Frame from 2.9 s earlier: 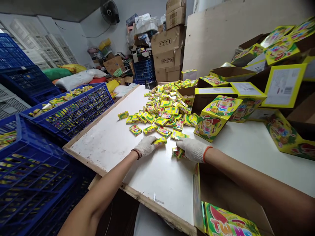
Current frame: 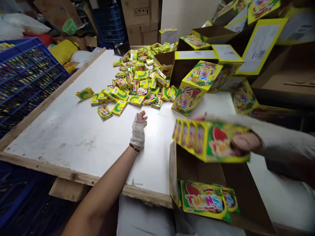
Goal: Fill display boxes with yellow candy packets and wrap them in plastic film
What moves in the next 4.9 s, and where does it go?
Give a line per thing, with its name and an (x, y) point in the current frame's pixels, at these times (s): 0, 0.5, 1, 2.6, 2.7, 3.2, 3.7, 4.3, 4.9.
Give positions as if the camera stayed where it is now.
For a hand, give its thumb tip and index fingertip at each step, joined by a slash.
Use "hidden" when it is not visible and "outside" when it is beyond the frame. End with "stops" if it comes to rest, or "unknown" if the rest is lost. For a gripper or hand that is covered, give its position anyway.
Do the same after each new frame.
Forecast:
stack of yellow candy packets: (212, 140) (192, 172) (189, 165) (195, 173) stops
small bunch of yellow candy packets: hidden (117, 108) (128, 108) (220, 166) (221, 167) (224, 174) (228, 181) stops
stack of yellow candy packets: hidden hidden hidden hidden hidden (154, 104) (160, 121) (172, 119) (169, 129)
left hand: (138, 110)/(146, 111) (179, 179)/(180, 162) (130, 111)/(128, 110) (224, 148)/(208, 149) (209, 119)/(199, 126) (156, 101)/(149, 96) (173, 125)/(163, 104) (165, 128)/(168, 105) (166, 117)/(159, 126)
right hand: (218, 138)/(191, 122) (188, 174)/(183, 168) (198, 166)/(185, 146) (198, 174)/(195, 168) (201, 179)/(195, 168) (207, 178)/(195, 167) (207, 132)/(197, 126) (176, 123)/(174, 118) (172, 130)/(170, 125)

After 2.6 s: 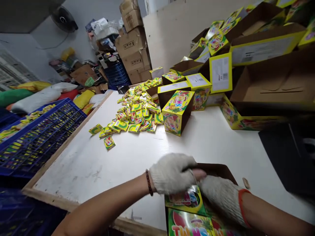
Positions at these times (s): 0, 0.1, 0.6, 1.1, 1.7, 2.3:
small bunch of yellow candy packets: (197, 187) (198, 188) (203, 196) (209, 204) stops
stack of yellow candy packets: hidden hidden (150, 130) (150, 147) (162, 143) (160, 153)
left hand: (200, 168)/(192, 170) (182, 142)/(179, 149) (151, 127)/(145, 123) (161, 149)/(151, 132) (158, 152)/(157, 130) (155, 142)/(153, 150)
right hand: (200, 202)/(196, 195) (204, 209)/(197, 195) (215, 208)/(200, 194) (180, 154)/(175, 149) (164, 147)/(163, 142) (162, 154)/(160, 149)

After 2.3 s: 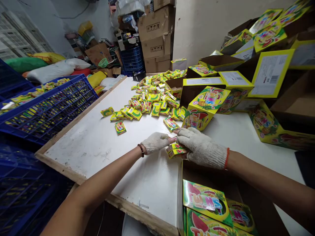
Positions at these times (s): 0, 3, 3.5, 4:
stack of yellow candy packets: (177, 149) (231, 192) (215, 183) (204, 177)
left hand: (174, 137)/(168, 145) outside/(227, 207) (222, 231)/(221, 221) (222, 228)/(220, 214)
right hand: (180, 151)/(178, 145) (248, 198)/(214, 168) unknown

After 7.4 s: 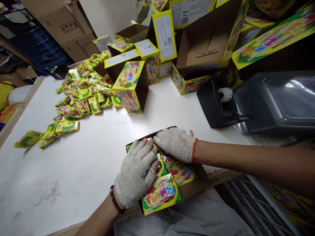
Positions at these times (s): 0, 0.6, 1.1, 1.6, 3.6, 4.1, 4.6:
open cardboard candy display box: (167, 169) (167, 169) (167, 169) (162, 180) hidden hidden hidden
left hand: (155, 161)/(158, 149) (156, 160)/(160, 150) (157, 161)/(160, 152) (145, 181)/(149, 162) unknown
right hand: (160, 142)/(161, 143) (163, 142)/(162, 143) (168, 149)/(162, 145) (159, 148)/(158, 135) unknown

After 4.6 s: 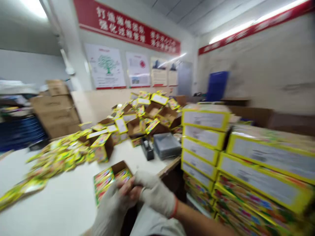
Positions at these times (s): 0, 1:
left hand: (135, 179)/(129, 189) (132, 186)/(134, 195)
right hand: (126, 193)/(124, 196) (136, 192)/(134, 196)

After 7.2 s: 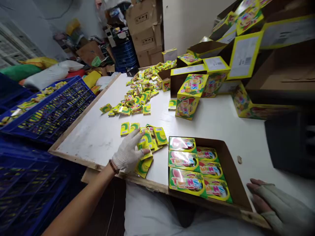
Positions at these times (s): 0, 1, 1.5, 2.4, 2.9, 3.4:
yellow candy packet: (144, 167) (149, 167) (149, 167) (156, 164) (234, 172) (209, 168)
left hand: (147, 150)/(145, 132) (199, 197)/(203, 182) (195, 193)/(200, 181) (149, 161)/(142, 148) (194, 163)/(195, 143) (184, 181)/(182, 158)
right hand: (252, 194)/(243, 187) (210, 174)/(213, 176) (215, 192)/(206, 179) (212, 155)/(212, 160) (230, 170)/(217, 167) (217, 174)/(205, 165)

